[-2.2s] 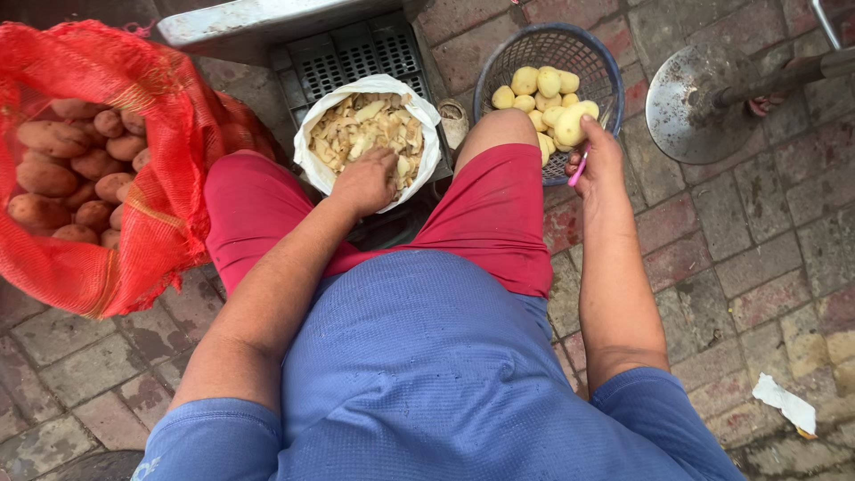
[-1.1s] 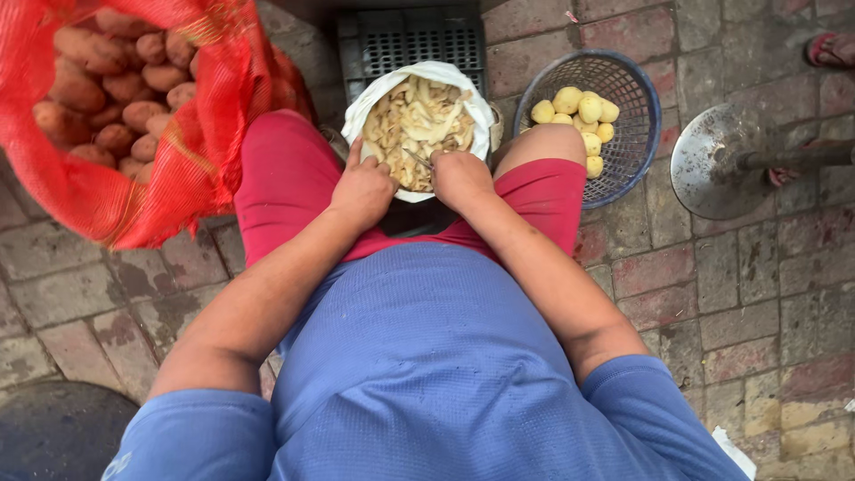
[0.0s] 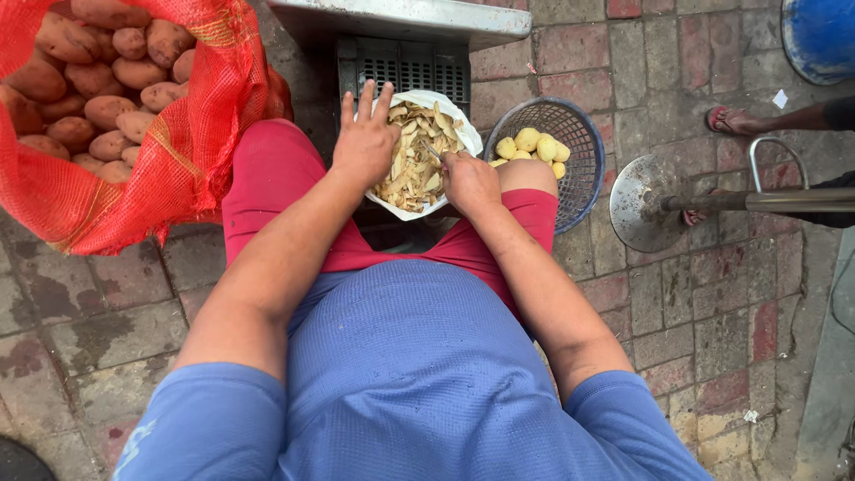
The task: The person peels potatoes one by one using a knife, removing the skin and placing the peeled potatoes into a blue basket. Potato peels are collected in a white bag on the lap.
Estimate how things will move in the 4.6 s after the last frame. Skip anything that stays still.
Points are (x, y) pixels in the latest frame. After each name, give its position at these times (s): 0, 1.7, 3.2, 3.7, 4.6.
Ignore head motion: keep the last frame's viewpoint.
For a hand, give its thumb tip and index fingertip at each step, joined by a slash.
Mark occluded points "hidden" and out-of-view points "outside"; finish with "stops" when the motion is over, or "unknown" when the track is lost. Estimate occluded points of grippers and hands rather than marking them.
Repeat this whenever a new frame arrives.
pink-handled peeling knife: hidden (621, 143) (305, 95) (346, 59) (236, 154)
red mesh sack of potatoes: (120, 110) (204, 117) (177, 129) (199, 125) (165, 126)
large oval potato: hidden hidden (159, 182) (167, 186) (197, 175)
left hand: (386, 145)/(387, 138) (193, 144)/(187, 132) (258, 221)/(251, 203) (229, 186)/(231, 165) (220, 188)/(195, 173)
right hand: (449, 173)/(447, 163) (602, 151)/(610, 134) (301, 126)/(286, 74) (333, 93)/(335, 44) (263, 157)/(243, 143)

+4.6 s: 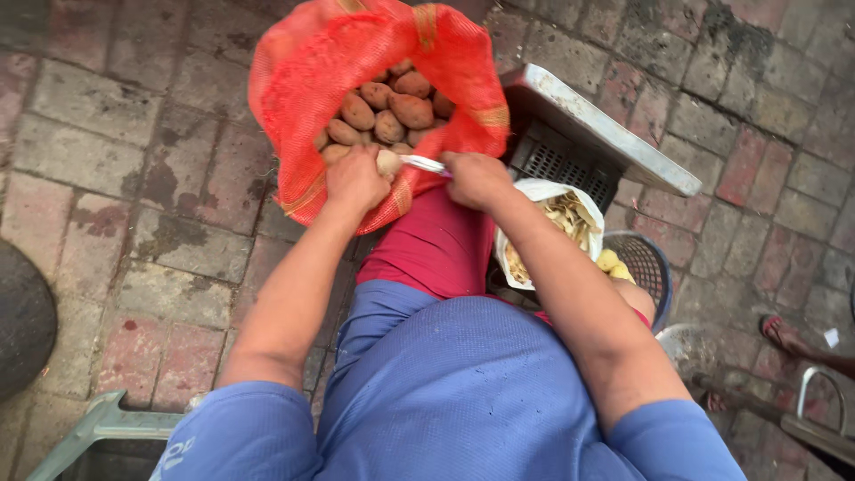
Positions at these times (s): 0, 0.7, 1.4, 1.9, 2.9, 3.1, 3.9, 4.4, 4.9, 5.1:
pink-handled peeling knife: (433, 166) (587, 227) (608, 266) (567, 264) (586, 259) (580, 261) (616, 273) (625, 268) (625, 271) (615, 268)
large oval potato: (386, 163) (483, 190) (579, 282) (561, 256) (550, 264) (553, 275) (579, 268) (599, 259) (600, 279) (601, 283)
left hand: (390, 178)/(376, 156) (461, 176)/(484, 159) (583, 242)/(589, 252) (557, 220)/(557, 227) (552, 230)/(561, 242) (559, 242)/(563, 264) (581, 232)/(584, 244) (586, 222)/(591, 223) (592, 271)/(582, 243) (594, 287)/(591, 247)
right hand: (454, 180)/(441, 159) (572, 246)/(572, 223) (565, 301)/(610, 271) (556, 273)/(583, 277) (558, 294)/(577, 269) (556, 302)/(583, 272) (593, 293)/(598, 280) (618, 271)/(604, 262) (626, 280)/(601, 268) (606, 280)/(599, 270)

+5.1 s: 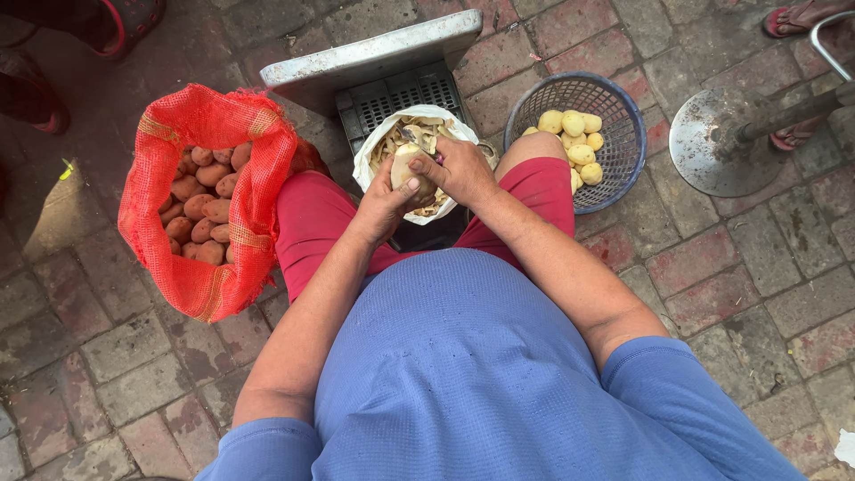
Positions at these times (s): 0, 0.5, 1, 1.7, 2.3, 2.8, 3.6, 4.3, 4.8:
pink-handled peeling knife: (427, 150) (430, 149) (417, 146) (402, 154) (398, 165) (391, 179) (396, 173) (398, 163) (412, 160)
large oval potato: (412, 172) (412, 168) (405, 166) (394, 184) (392, 190) (390, 179) (390, 180) (391, 177) (383, 168)
left hand: (416, 179)/(413, 151) (408, 181)/(402, 145) (425, 189)/(399, 141) (373, 160)/(400, 153) (372, 163)/(393, 159) (368, 159)/(394, 166) (369, 151)/(395, 152) (372, 164)/(395, 157) (354, 149)/(385, 155)
right hand: (410, 166)/(435, 161) (411, 172)/(434, 158) (409, 160)/(428, 166) (397, 213)/(420, 157) (391, 207)/(424, 174) (390, 194)/(419, 186) (387, 203)/(423, 180) (390, 199)/(419, 163) (401, 181)/(410, 169)

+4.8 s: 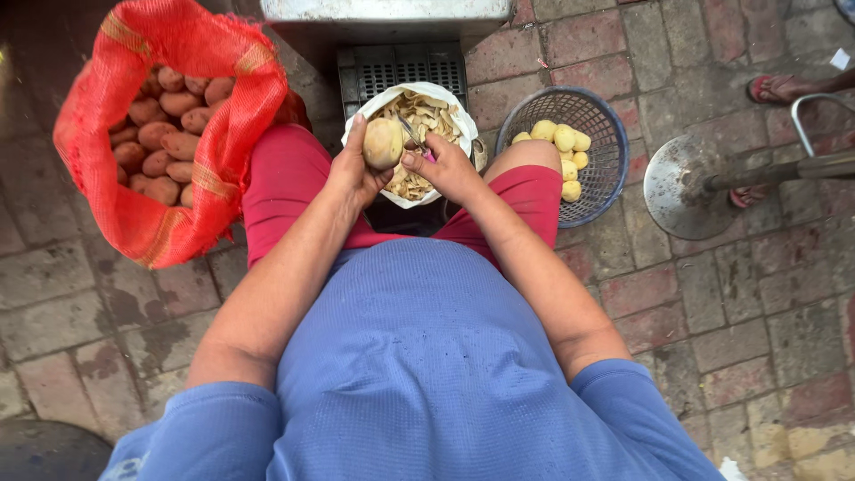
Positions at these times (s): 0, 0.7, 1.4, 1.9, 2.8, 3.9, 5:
pink-handled peeling knife: (417, 140) (409, 144) (402, 149) (395, 169) (415, 144) (417, 162) (394, 162)
large oval potato: (382, 143) (389, 169) (391, 162) (388, 158) (394, 168) (392, 163) (380, 145)
left hand: (356, 117)/(385, 130) (380, 142)/(403, 137) (380, 131)/(408, 149) (370, 132)/(409, 149) (381, 146)/(402, 136) (380, 130)/(407, 128) (377, 125)/(396, 126)
right hand: (403, 160)/(411, 149) (390, 203)/(418, 151) (389, 196)/(420, 159) (391, 185)/(423, 174) (398, 194)/(420, 158) (392, 193)/(422, 156) (395, 174)/(410, 173)

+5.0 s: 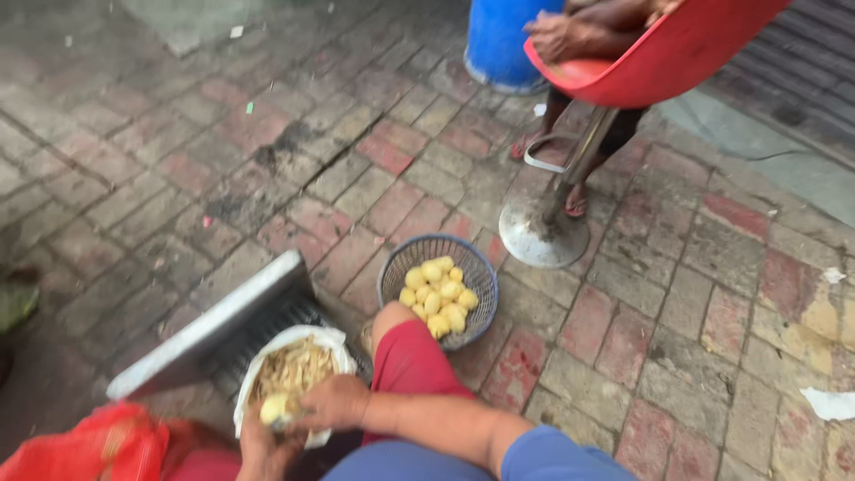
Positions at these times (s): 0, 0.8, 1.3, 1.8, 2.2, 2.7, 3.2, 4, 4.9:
pink-handled peeling knife: (289, 418) (336, 414) (288, 396) (294, 403) (296, 409) (298, 408) (294, 394) (289, 403) (291, 424)
large oval potato: (278, 409) (271, 433) (290, 426) (295, 422) (296, 420) (286, 424) (289, 427) (286, 417) (281, 414)
left hand: (264, 397)/(281, 384) (246, 432)/(264, 412) (265, 419)/(287, 399) (267, 410)/(283, 395) (269, 410)/(285, 394) (259, 415)/(283, 393) (266, 417)/(286, 395) (259, 414)/(269, 395) (251, 420)/(265, 406)
right hand: (293, 429)/(312, 411) (312, 411)/(306, 415) (304, 458)/(301, 387) (297, 453)/(317, 399) (297, 448)/(320, 401) (295, 442)/(313, 401) (307, 452)/(314, 389) (292, 452)/(317, 400) (286, 442)/(316, 410)

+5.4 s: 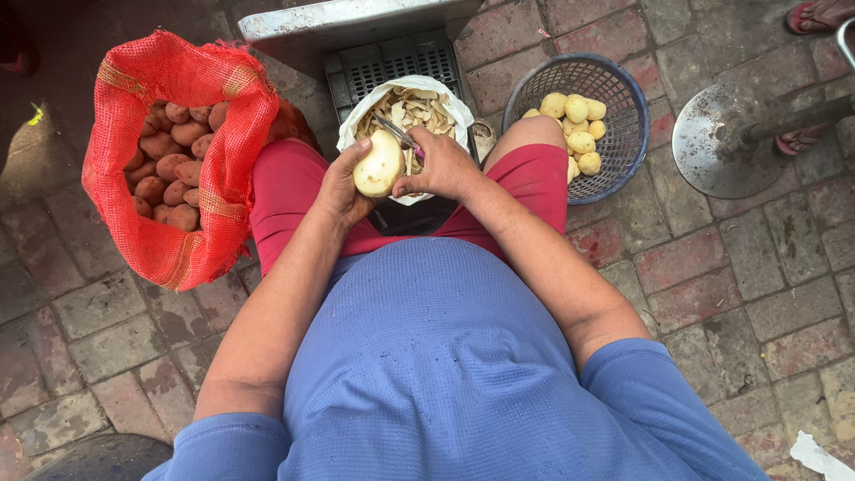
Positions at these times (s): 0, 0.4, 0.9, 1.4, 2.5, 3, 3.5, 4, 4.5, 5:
left hand: (365, 141)/(383, 137) (370, 137)/(383, 137) (363, 128)/(374, 121) (360, 132)/(380, 132) (373, 125)/(392, 134) (366, 126)/(388, 125) (359, 134)/(376, 128) (372, 142)/(395, 128) (369, 139)/(389, 129) (377, 136)/(402, 134)
right hand: (392, 197)/(410, 142) (387, 189)/(415, 158) (379, 180)/(416, 153) (389, 176)/(407, 138) (397, 152)/(418, 151) (381, 183)/(419, 153) (393, 170)/(410, 147) (392, 200)/(413, 145) (383, 195)/(416, 165) (386, 205)/(418, 158)

